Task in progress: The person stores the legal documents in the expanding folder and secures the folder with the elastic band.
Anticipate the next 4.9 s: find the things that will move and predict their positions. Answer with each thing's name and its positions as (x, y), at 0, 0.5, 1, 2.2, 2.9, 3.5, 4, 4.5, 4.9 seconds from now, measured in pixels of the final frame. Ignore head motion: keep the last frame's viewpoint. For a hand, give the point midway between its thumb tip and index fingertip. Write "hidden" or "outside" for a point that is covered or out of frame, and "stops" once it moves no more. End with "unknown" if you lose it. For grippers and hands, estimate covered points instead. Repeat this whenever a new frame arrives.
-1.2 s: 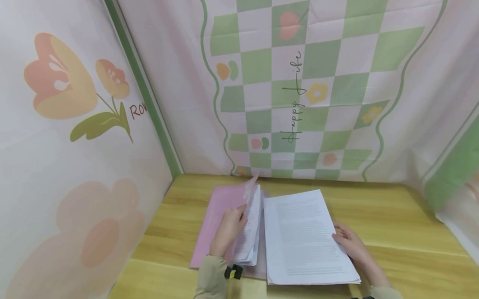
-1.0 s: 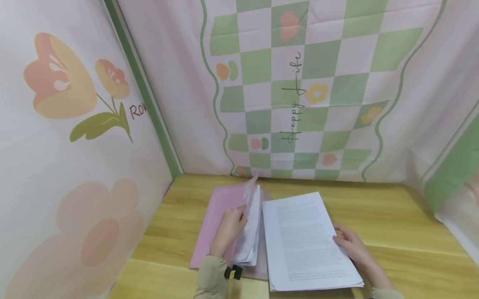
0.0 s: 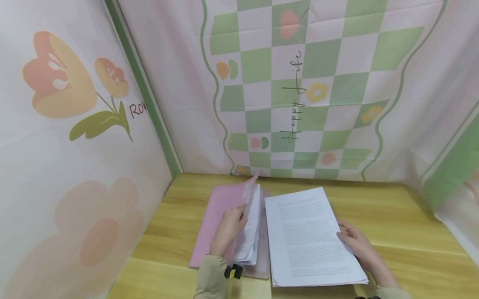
stack of printed white documents: (309, 237) (300, 235) (299, 237) (299, 232) (297, 229) (295, 227) (292, 225) (281, 224) (276, 226)
right hand: (344, 228) (338, 227) (338, 228) (336, 224) (335, 223) (332, 220) (330, 219) (319, 218) (315, 218)

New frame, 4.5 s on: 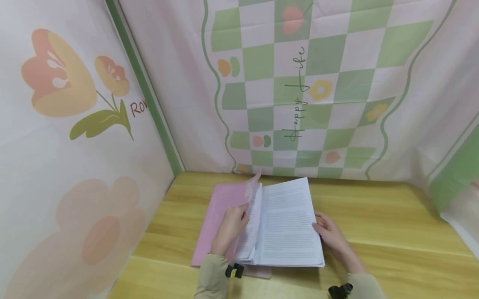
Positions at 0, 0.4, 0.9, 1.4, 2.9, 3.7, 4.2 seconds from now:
stack of printed white documents: (283, 223) (278, 225) (278, 225) (279, 226) (270, 227) (265, 228) (264, 228)
right hand: (321, 218) (318, 218) (319, 218) (318, 218) (308, 221) (298, 222) (292, 220)

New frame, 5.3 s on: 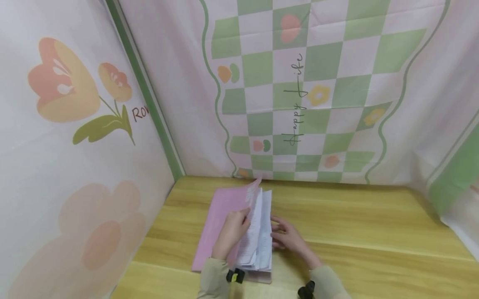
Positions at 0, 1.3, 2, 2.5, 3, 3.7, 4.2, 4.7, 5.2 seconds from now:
left hand: (259, 216) (259, 218) (260, 222) (266, 225) (274, 234) (278, 242) (274, 243) (266, 239) (263, 239)
right hand: (281, 226) (277, 226) (273, 230) (277, 231) (288, 231) (298, 229) (303, 227) (294, 233) (285, 232)

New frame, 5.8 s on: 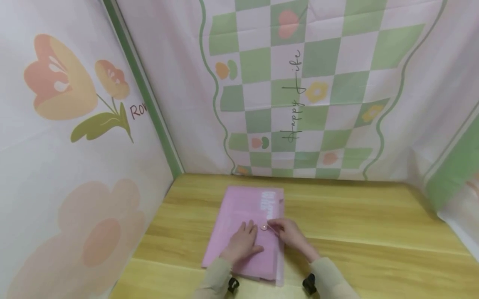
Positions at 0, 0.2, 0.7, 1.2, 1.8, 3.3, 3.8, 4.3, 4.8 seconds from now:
left hand: (269, 237) (264, 238) (258, 234) (262, 236) (266, 238) stops

